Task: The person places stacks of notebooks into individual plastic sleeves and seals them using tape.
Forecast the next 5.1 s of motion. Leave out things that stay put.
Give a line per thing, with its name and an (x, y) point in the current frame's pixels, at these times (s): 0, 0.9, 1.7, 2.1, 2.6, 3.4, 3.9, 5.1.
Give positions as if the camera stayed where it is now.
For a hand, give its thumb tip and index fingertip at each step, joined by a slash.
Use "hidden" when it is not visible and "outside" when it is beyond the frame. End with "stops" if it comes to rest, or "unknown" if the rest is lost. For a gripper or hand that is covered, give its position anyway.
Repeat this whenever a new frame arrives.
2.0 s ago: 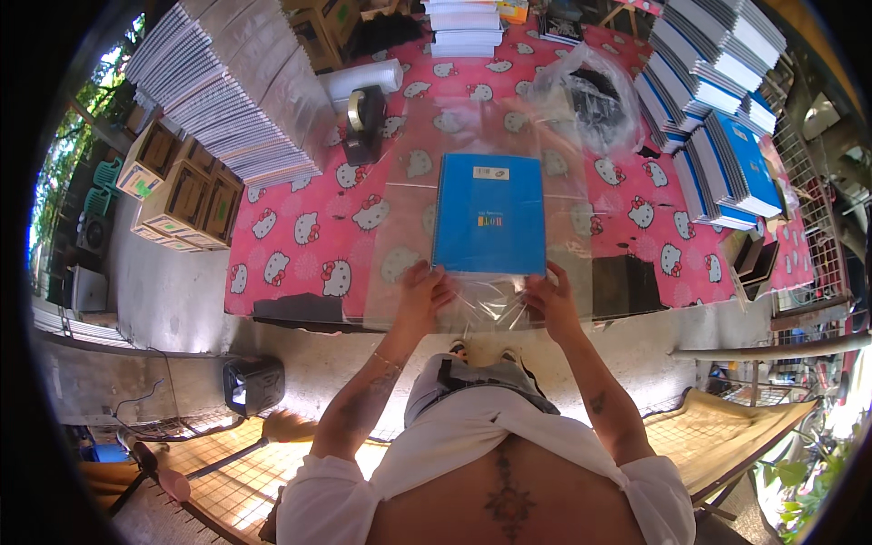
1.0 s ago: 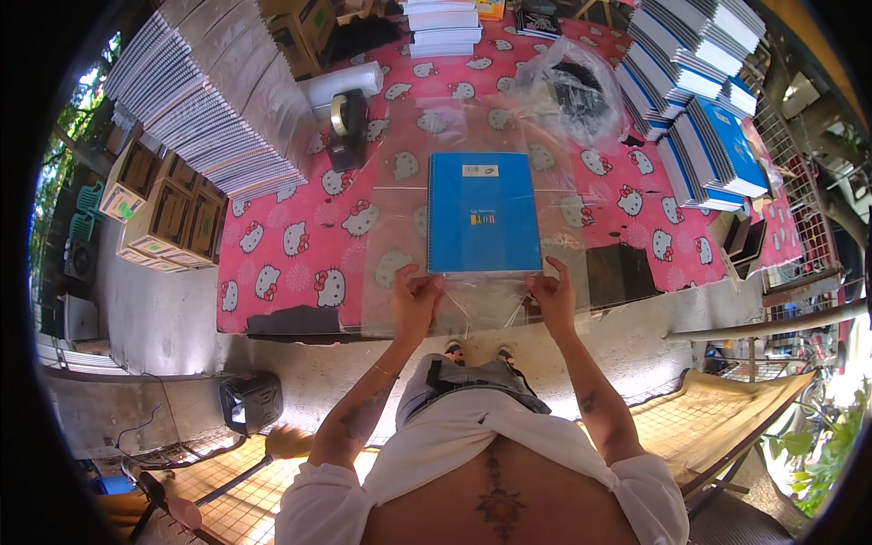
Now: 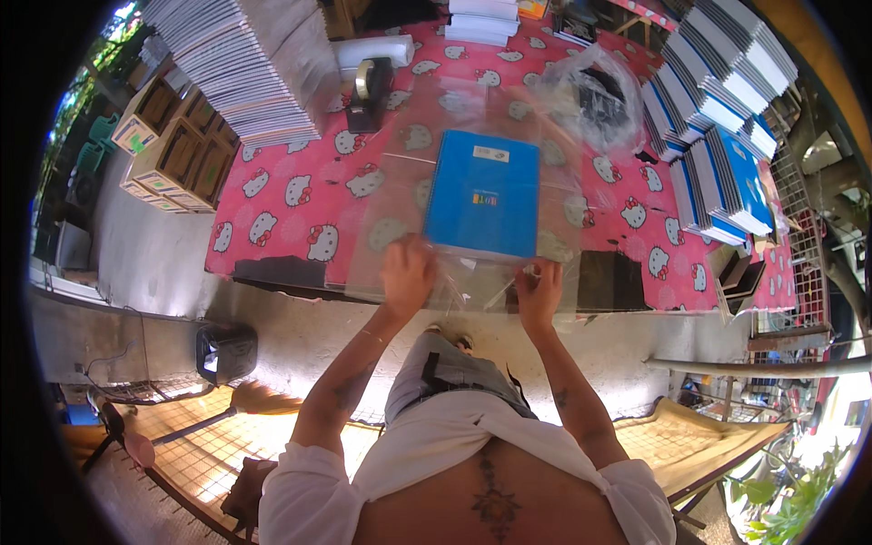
plastic-wrapped notebook stack with blue and purple covers: (484, 195) (492, 193) (487, 201) (489, 204) (483, 198) (484, 198) (483, 192) (434, 161)
left hand: (427, 255)/(414, 243) (475, 265)/(477, 260) (375, 109)/(350, 101) (353, 119)/(355, 124) (343, 116)/(348, 120) (463, 192)/(462, 189) (475, 233)/(469, 218) (471, 228)/(423, 181)
right hand: (520, 272)/(529, 264) (491, 262)/(499, 240) (497, 252)/(550, 223) (499, 254)/(550, 227) (493, 247)/(547, 220) (490, 248)/(542, 221) (485, 246)/(538, 219) (452, 192)/(471, 147)

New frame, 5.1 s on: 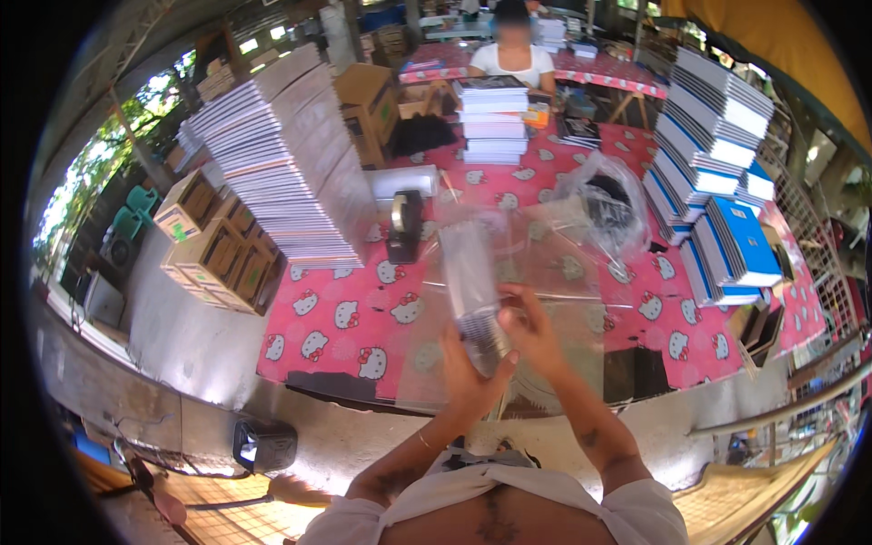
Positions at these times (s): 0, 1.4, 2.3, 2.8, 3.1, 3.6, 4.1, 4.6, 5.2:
plastic-wrapped notebook stack with blue and purple covers: (474, 297) (466, 271) (480, 283) (501, 298) (495, 304) (497, 298) stops
left hand: (508, 351)/(466, 315) (396, 248)/(390, 250) (443, 235)/(453, 225) (495, 252)/(502, 246) (510, 282)/(518, 266) (453, 221)/(457, 204) (461, 297)/(477, 261) (482, 264)/(480, 241) (406, 236)/(405, 238)
right hand: (490, 322)/(504, 280) (442, 272)/(450, 237) (465, 288)/(478, 261) (543, 334)/(542, 274) (531, 346)/(513, 299) (513, 232)/(509, 218) (536, 307)/(523, 265) (538, 275)/(537, 250) (534, 271)/(533, 257)

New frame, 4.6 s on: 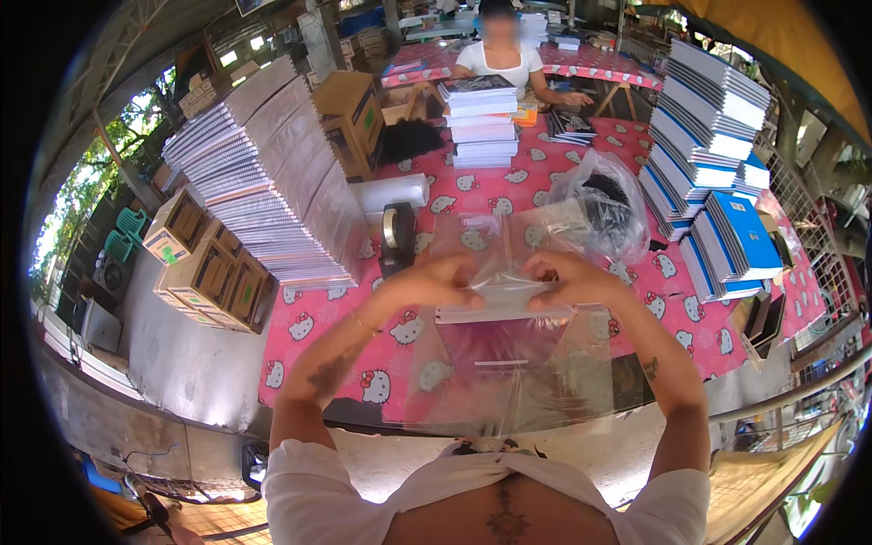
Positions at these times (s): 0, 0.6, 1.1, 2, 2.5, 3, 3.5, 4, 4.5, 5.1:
plastic-wrapped notebook stack with blue and purple covers: (503, 320) (497, 314) (496, 316) (499, 320) (343, 354) (303, 324) (305, 346) (290, 354) (293, 342) (291, 342)
left hand: (478, 286)/(473, 262) (394, 255)/(394, 256) (368, 283)/(365, 281) (455, 338)/(448, 312) (314, 373)/(304, 369) (294, 346)/(290, 338) (269, 358)/(272, 353) (340, 346)/(315, 321) (326, 325)/(302, 307) (562, 326)/(537, 303)
right hand: (536, 293)/(533, 266) (532, 290)/(529, 273) (533, 292)/(532, 275) (546, 346)/(563, 302) (486, 392)/(490, 347) (528, 367)/(541, 322) (717, 333)/(719, 329) (541, 397)/(550, 354) (581, 348)/(598, 317) (766, 256)/(763, 261)

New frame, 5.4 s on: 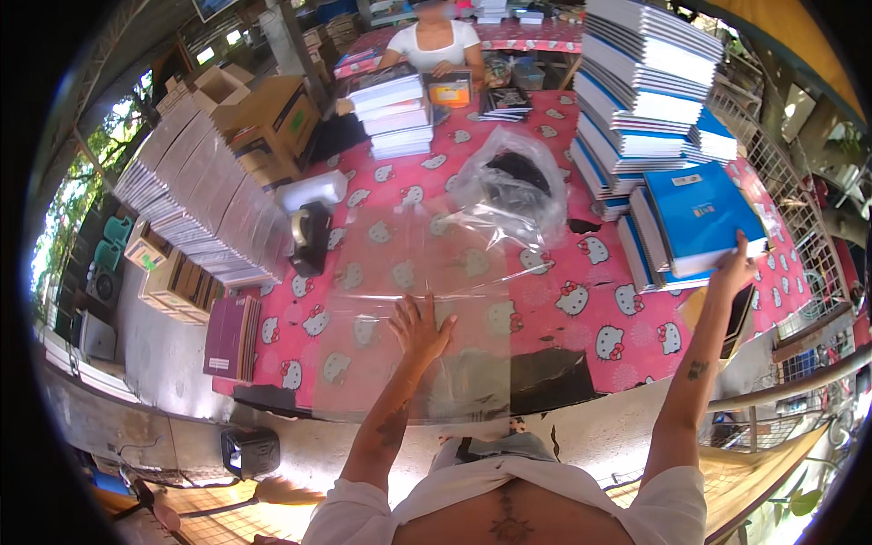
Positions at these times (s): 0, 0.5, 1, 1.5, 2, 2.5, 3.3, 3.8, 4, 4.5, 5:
stack of blue spiral notebooks: (702, 214) (588, 291) (472, 330) (457, 331) (430, 350) (451, 333) (424, 320) stops
clear plastic sheet: (420, 313) (425, 320) (416, 335) (416, 335) (416, 335) (416, 335) (416, 335) (411, 330) (418, 329) (416, 322) (405, 315)
left hand: (454, 318)/(427, 294) (471, 313)/(449, 287) (424, 328)/(408, 249) (423, 339)/(421, 293) (494, 362)/(470, 282) (418, 343)/(405, 279) (398, 309)/(389, 312) (358, 401)/(354, 390) (346, 386)/(347, 378) (342, 307)/(345, 304) (347, 264)/(351, 267)
right hand: (739, 233)/(739, 237) (655, 240)/(664, 198) (461, 325)/(460, 260) (483, 358)/(528, 296) (473, 358)/(513, 308) (511, 336)/(557, 277) (484, 324)/(486, 328) (485, 416)/(492, 401) (501, 410)/(502, 404) (421, 365)/(424, 335) (392, 366)/(406, 331)

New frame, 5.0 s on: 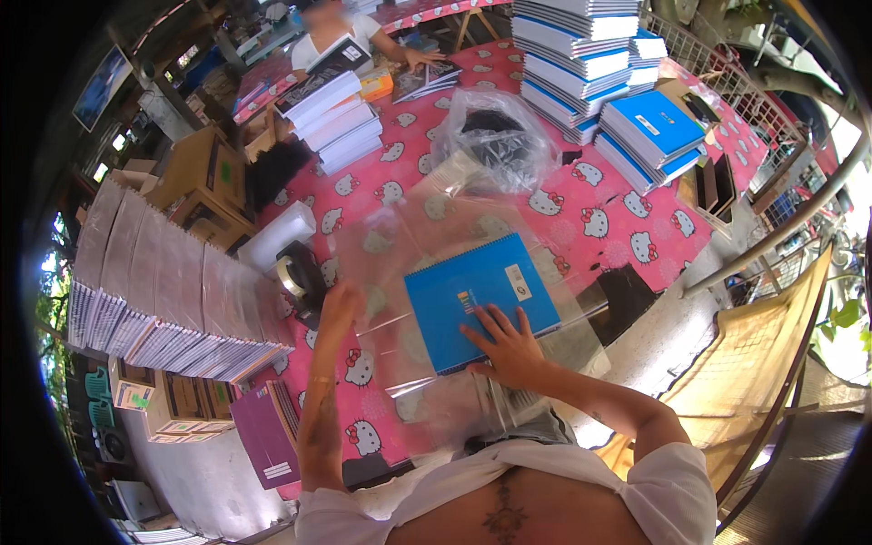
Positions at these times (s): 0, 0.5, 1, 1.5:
left hand: (361, 293)/(364, 295) (436, 215)/(432, 197) (469, 300)/(466, 283) (475, 307)/(472, 292)
right hand: (472, 369)/(467, 327) (472, 369)/(468, 332) (465, 361)/(464, 322) (478, 335)/(477, 295)

